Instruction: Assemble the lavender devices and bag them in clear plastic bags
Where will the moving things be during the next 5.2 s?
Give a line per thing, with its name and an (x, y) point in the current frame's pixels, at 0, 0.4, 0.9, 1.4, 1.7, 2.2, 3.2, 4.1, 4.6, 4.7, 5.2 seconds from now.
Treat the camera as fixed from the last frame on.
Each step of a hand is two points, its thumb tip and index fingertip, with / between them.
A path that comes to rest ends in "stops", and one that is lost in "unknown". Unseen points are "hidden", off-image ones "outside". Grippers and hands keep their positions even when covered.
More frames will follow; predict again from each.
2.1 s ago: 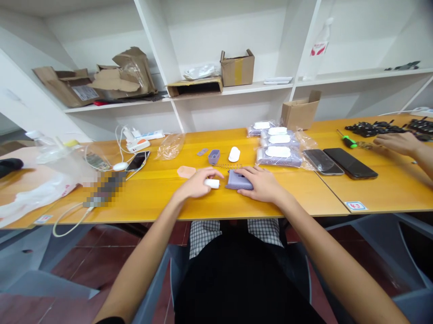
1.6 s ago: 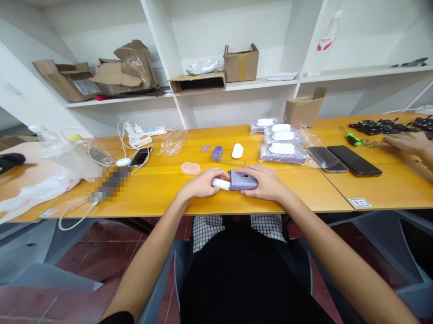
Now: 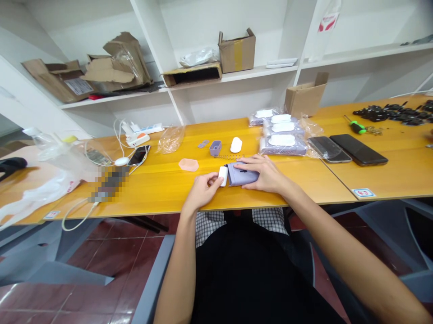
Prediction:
left hand: (224, 179)/(226, 180) (225, 179)/(227, 180) (224, 173)/(225, 178) (226, 175)/(221, 172) (227, 188)/(226, 174) (227, 185)/(229, 176) (226, 182)/(229, 173) (227, 187)/(227, 179) (227, 185)/(229, 179) (227, 187)/(229, 181) (228, 190)/(229, 182)

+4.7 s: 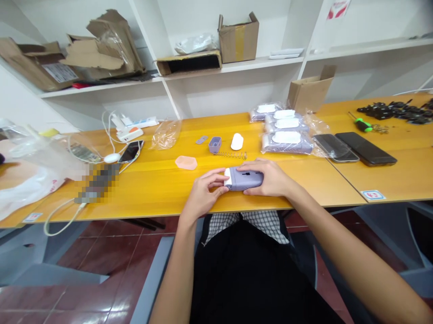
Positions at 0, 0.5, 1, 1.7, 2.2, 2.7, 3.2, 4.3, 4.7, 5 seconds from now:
left hand: (228, 188)/(230, 182) (229, 192)/(230, 183) (228, 191)/(230, 183) (228, 190)/(230, 181) (227, 189)/(230, 182) (228, 189)/(230, 183) (228, 189)/(229, 183) (231, 192)/(231, 183) (228, 191)/(231, 183) (229, 190)/(230, 172)

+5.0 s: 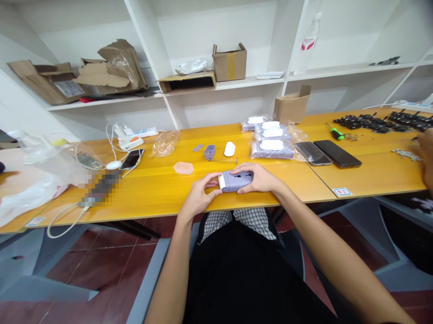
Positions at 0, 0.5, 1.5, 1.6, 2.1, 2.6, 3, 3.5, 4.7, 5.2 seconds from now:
left hand: (222, 192)/(223, 177) (224, 192)/(227, 174) (220, 189)/(224, 185) (220, 189)/(224, 185) (215, 185)/(220, 182) (219, 187)/(223, 172) (217, 186)/(219, 175) (220, 186)/(220, 175) (206, 172)/(203, 165) (197, 173)/(186, 160)
right hand: (238, 195)/(230, 177) (238, 195)/(231, 176) (240, 189)/(235, 171) (240, 189)/(235, 171) (240, 190)/(234, 173) (237, 188)/(232, 172) (263, 173)/(254, 160) (258, 181)/(255, 170) (261, 181)/(258, 169) (260, 187)/(251, 160)

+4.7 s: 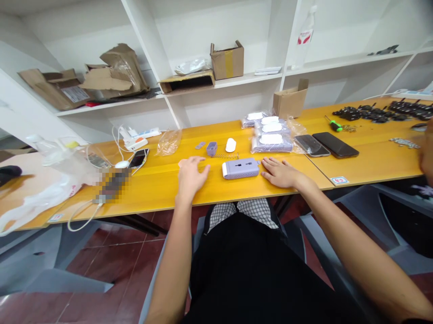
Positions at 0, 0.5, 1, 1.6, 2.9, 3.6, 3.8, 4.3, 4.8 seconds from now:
translucent pink cap: (185, 164) (192, 164) (214, 174) (220, 171) (224, 172) stops
left hand: (208, 165)/(206, 160) (200, 168)/(189, 156) (219, 184)/(221, 163) (227, 183)/(224, 163) (226, 185)/(225, 164) (228, 186)/(227, 163) (229, 186)/(225, 165) (229, 184)/(221, 180) (225, 182)/(220, 179)
right hand: (261, 172)/(259, 162) (260, 178)/(251, 154) (244, 179)/(236, 157) (243, 180)/(236, 159) (245, 179)/(238, 157) (246, 180)/(239, 160) (246, 181)/(239, 160) (245, 180)/(239, 159) (243, 179)/(237, 159)

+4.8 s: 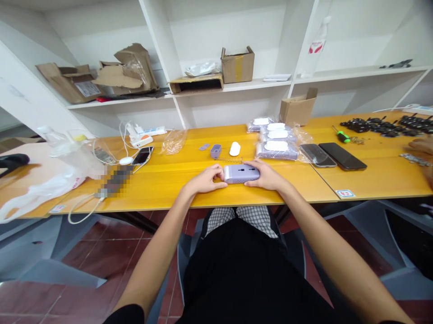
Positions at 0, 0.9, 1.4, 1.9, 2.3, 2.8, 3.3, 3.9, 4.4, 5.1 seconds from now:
lavender device body: (244, 173) (241, 172) (242, 173) (239, 172) (239, 174) (239, 174) (232, 174) (227, 174) (218, 170) (218, 170)
translucent pink cap: (227, 175) (224, 176) (224, 176) (222, 175) (222, 177) (222, 177) (216, 176) (211, 174) (202, 171) (202, 171)
small flat lavender slider: (204, 147) (204, 147) (204, 147) (204, 147) (204, 147) (204, 147) (204, 147) (204, 147) (205, 162) (207, 190)
thin metal spring: (232, 160) (232, 160) (232, 160) (232, 160) (232, 160) (232, 160) (232, 160) (232, 160) (232, 160) (246, 164)
left hand: (227, 185)/(222, 182) (234, 186)/(237, 165) (232, 187)/(235, 167) (232, 185)/(233, 165) (215, 178)/(214, 160) unknown
right hand: (246, 183)/(241, 163) (242, 183)/(238, 164) (241, 183)/(238, 164) (243, 184)/(238, 164) (261, 178)/(248, 157) (256, 174)/(253, 164) (249, 177)/(250, 167) (246, 179)/(246, 170) (242, 168)/(240, 163) (254, 170)/(254, 169)

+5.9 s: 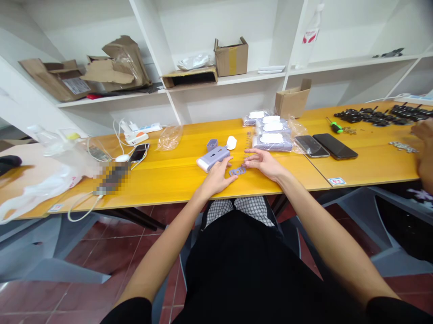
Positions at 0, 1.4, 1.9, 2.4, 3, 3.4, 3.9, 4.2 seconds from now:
left hand: (236, 177)/(235, 159) (237, 178)/(239, 168) (238, 178)/(240, 169) (238, 178)/(239, 169) (239, 179)/(233, 178) stops
right hand: (245, 164)/(242, 153) (243, 174)/(242, 165) (242, 174)/(240, 168) (242, 175)/(239, 169) (240, 175)/(238, 169) stops

